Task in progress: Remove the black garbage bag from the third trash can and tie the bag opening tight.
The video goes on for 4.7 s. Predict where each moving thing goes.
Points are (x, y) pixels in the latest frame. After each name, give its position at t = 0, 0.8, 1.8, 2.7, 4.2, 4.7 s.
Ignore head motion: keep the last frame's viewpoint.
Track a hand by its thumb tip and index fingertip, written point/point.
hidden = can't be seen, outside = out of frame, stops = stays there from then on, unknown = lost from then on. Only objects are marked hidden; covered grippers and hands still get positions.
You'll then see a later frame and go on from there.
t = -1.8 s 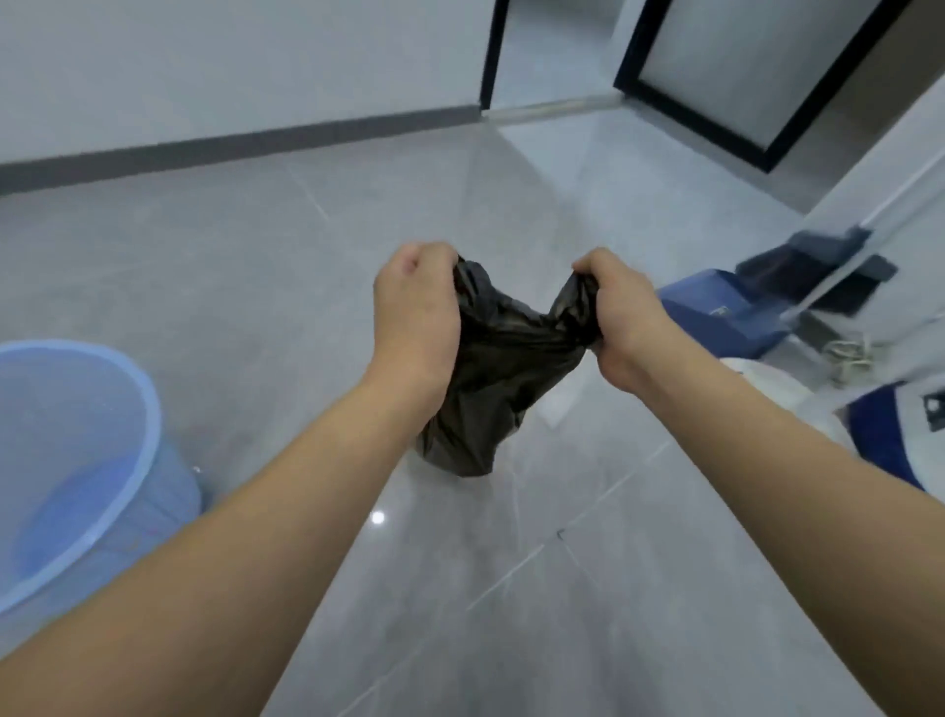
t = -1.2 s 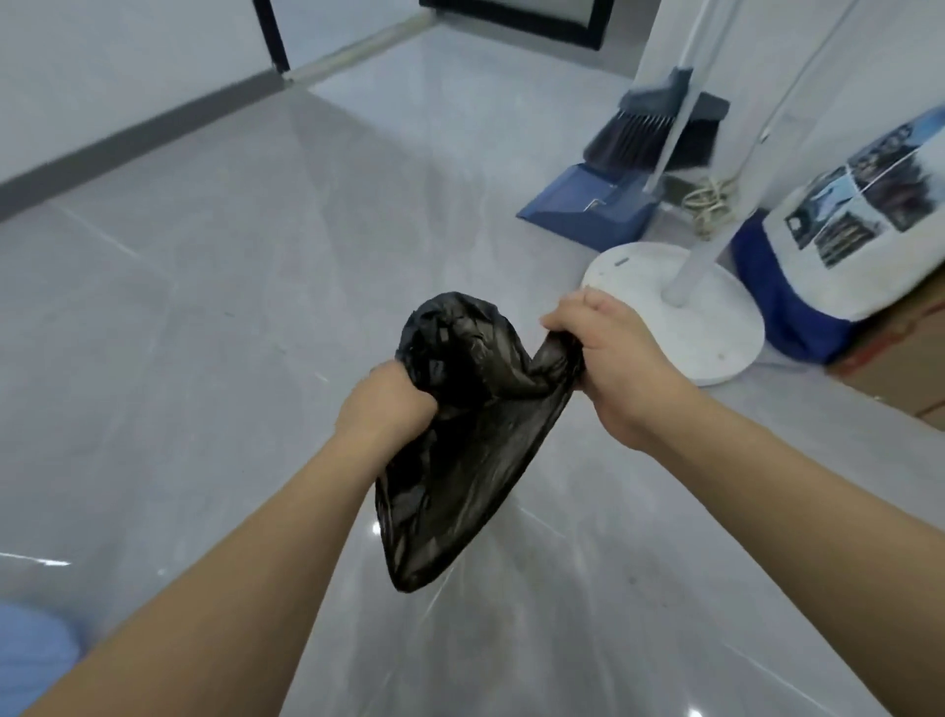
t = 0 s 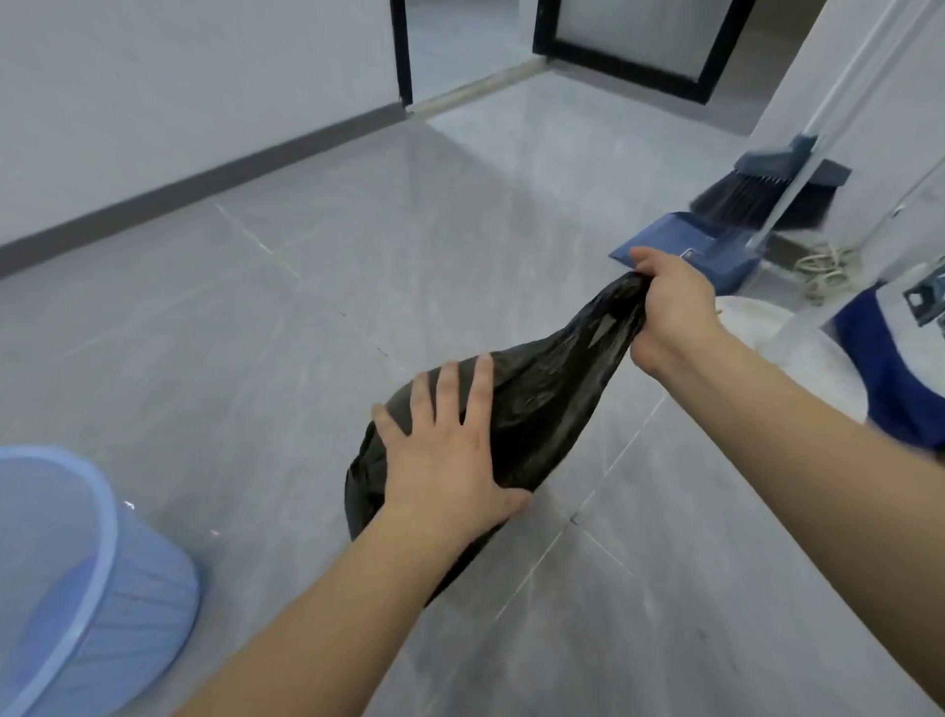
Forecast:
black garbage bag: (517, 418) (507, 439) (525, 451) (514, 451) (543, 400) (534, 407)
left hand: (534, 486)/(482, 356) (490, 469)/(481, 450) (414, 446)/(431, 441) (472, 541)/(489, 547) (529, 481)/(509, 512) (461, 494)/(455, 507)
right hand: (636, 267)/(624, 250) (590, 408)/(594, 406) (578, 528)/(623, 535) (559, 482)/(568, 511) (621, 354)/(617, 337) (506, 422)/(491, 427)

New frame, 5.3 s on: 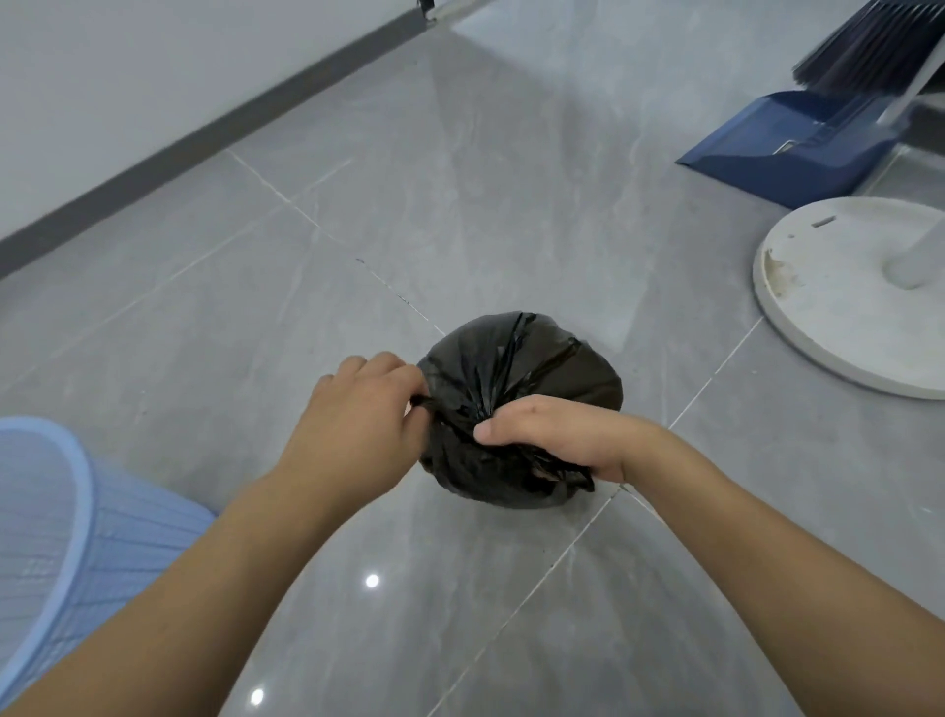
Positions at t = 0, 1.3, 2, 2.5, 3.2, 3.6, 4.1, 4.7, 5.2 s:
black garbage bag: (517, 392) (551, 452) (565, 448) (566, 465) (575, 453) (566, 460) (558, 462) (555, 464) (540, 463)
left hand: (421, 397)/(426, 401) (504, 362)/(504, 378) (495, 395)/(545, 358) (530, 399)/(555, 393) (532, 427)/(535, 393) (544, 410)/(543, 405) (532, 407)/(540, 409) (505, 402)/(516, 402) (505, 371)/(515, 385)
right hand: (472, 435)/(480, 464) (576, 382)/(543, 360) (579, 393)/(581, 407) (579, 394)/(560, 366) (593, 377)/(554, 400) (573, 374)/(580, 407) (558, 374)/(575, 405) (549, 387)/(548, 416) (554, 373)/(552, 404)

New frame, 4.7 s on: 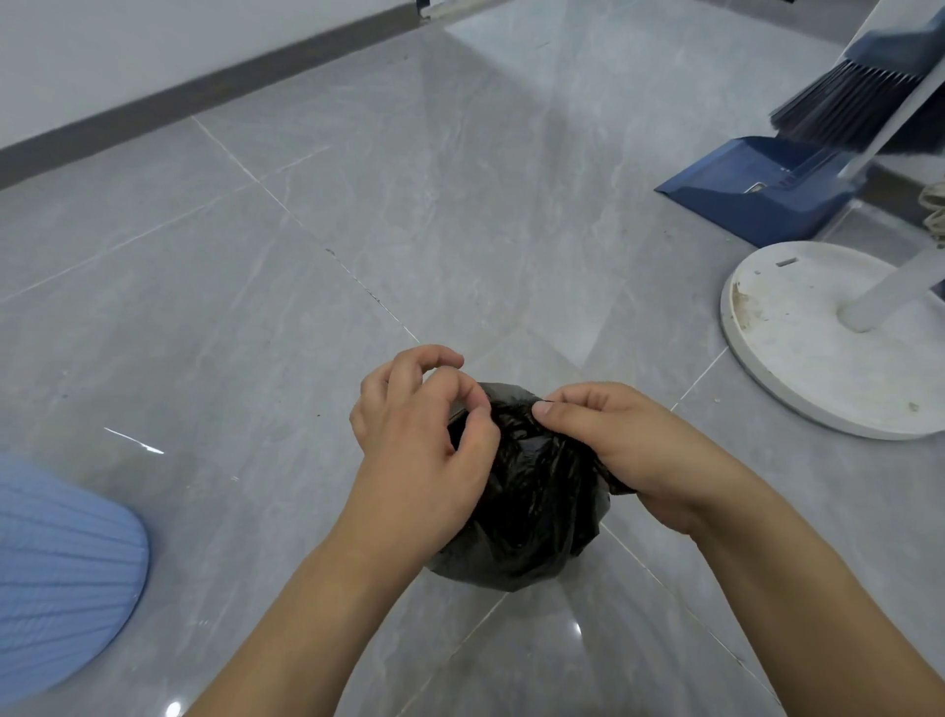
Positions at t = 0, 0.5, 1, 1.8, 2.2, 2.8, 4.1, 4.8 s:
black garbage bag: (529, 488) (513, 485) (507, 480) (502, 477) (511, 459) (505, 457) (492, 478) (505, 469)
left hand: (482, 417)/(492, 418) (484, 384)/(493, 400) (464, 376)/(463, 416) (433, 379)/(441, 389) (370, 403)/(373, 407) (425, 387)/(400, 456) (444, 400)/(443, 409) (446, 361)/(458, 371)
right hand: (527, 404)/(524, 434) (534, 390)/(528, 422) (543, 376)/(533, 388) (558, 374)/(545, 384) (615, 352)/(612, 372) (556, 346)/(626, 406) (494, 458)/(505, 446) (520, 416)/(507, 398)

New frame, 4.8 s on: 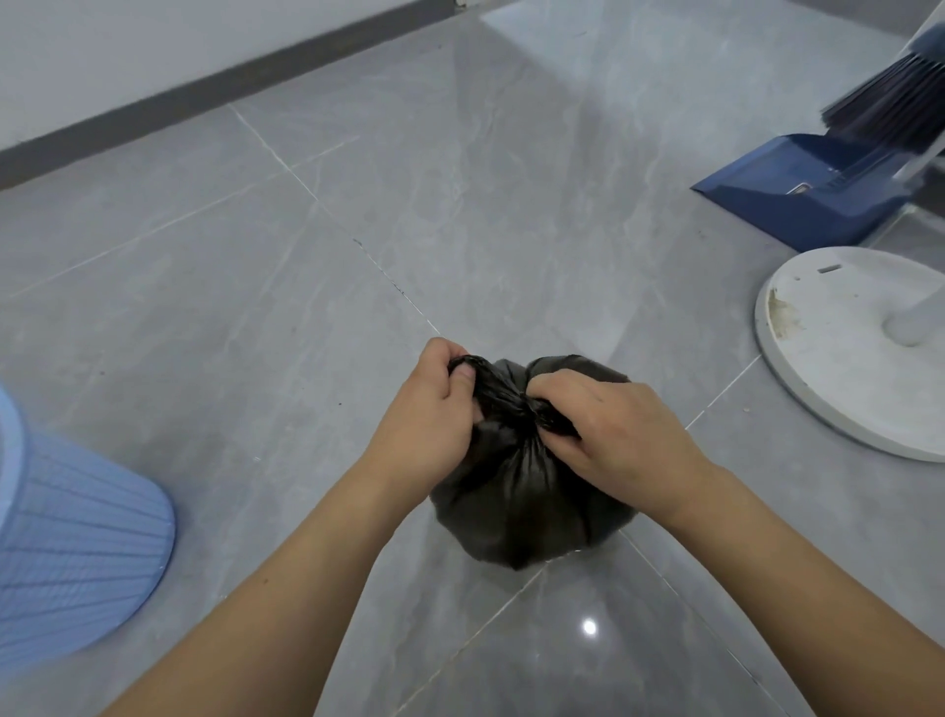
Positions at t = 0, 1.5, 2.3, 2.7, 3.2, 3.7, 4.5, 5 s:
black garbage bag: (524, 470) (550, 473) (540, 494) (553, 490) (553, 494) (557, 500) (539, 495) (543, 485)
left hand: (468, 358)/(480, 369) (538, 417)/(541, 404) (508, 415)/(534, 416) (516, 403)/(528, 404) (510, 408)/(521, 415) (524, 424)/(530, 407) (506, 396)/(500, 382) (492, 391)/(493, 410)
right hand: (542, 418)/(529, 398) (558, 405)/(556, 397) (545, 433)/(537, 428) (552, 428)/(538, 433) (557, 428)/(531, 426) (581, 440)/(566, 444) (560, 417)/(549, 407) (580, 399)/(577, 393)

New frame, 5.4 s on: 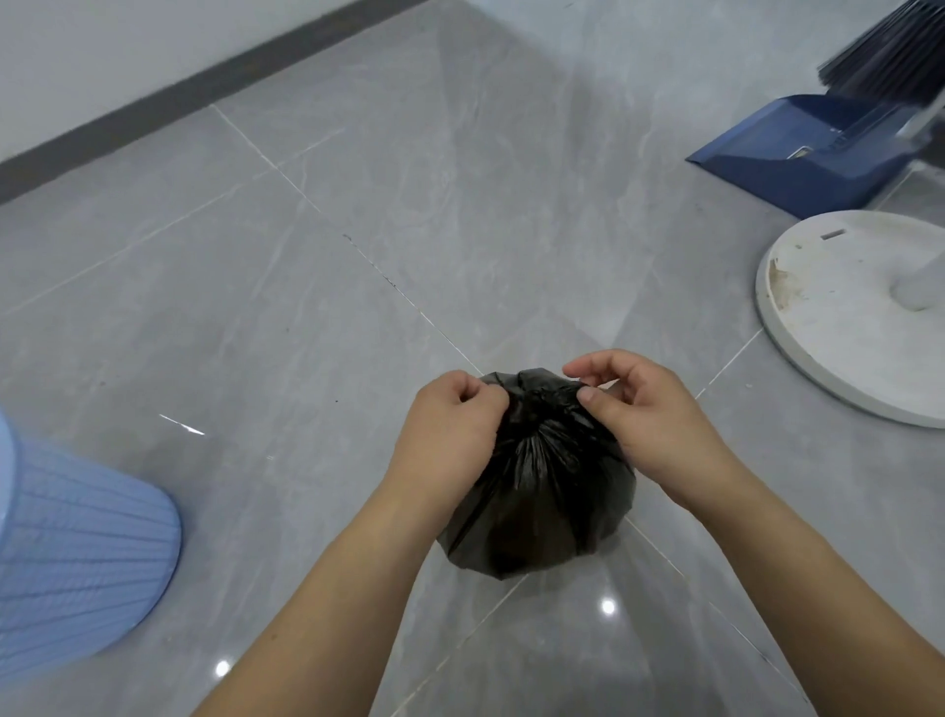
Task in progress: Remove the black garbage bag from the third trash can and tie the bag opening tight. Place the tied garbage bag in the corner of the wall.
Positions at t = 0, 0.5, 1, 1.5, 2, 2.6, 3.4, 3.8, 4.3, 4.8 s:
black garbage bag: (537, 476) (545, 475) (551, 481) (520, 476) (503, 454) hidden hidden hidden hidden hidden
left hand: (499, 396)/(496, 408) (535, 393)/(505, 429) (547, 411)/(529, 436) (453, 395)/(441, 445) (428, 386)/(426, 373) unknown
right hand: (578, 389)/(563, 372) (582, 353)/(573, 362) (579, 346)/(580, 358) (576, 352)/(601, 401) (544, 399)/(554, 405) unknown

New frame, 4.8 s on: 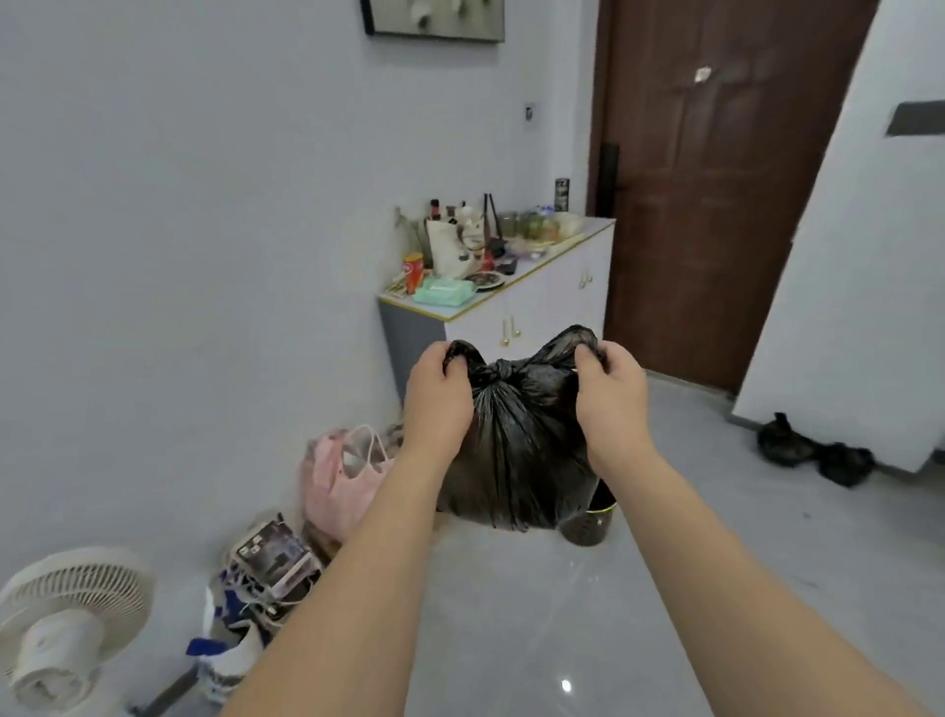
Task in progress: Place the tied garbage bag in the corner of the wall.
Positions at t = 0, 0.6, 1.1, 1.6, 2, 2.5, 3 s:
black garbage bag: (520, 436) (735, 362) (801, 296) (828, 264) (798, 270) (762, 378) (756, 429)
left hand: (455, 355)/(468, 363) (698, 299)/(710, 303) (772, 248)/(775, 251) (799, 227)/(802, 232) (776, 245)/(773, 247) (743, 361)/(747, 363) (742, 413)/(745, 415)
right hand: (580, 346)/(567, 358) (799, 312)/(782, 316) (852, 259)/(838, 262) (864, 235)/(854, 237) (826, 250)/(819, 254) (777, 363)/(773, 365) (772, 411)/(769, 413)

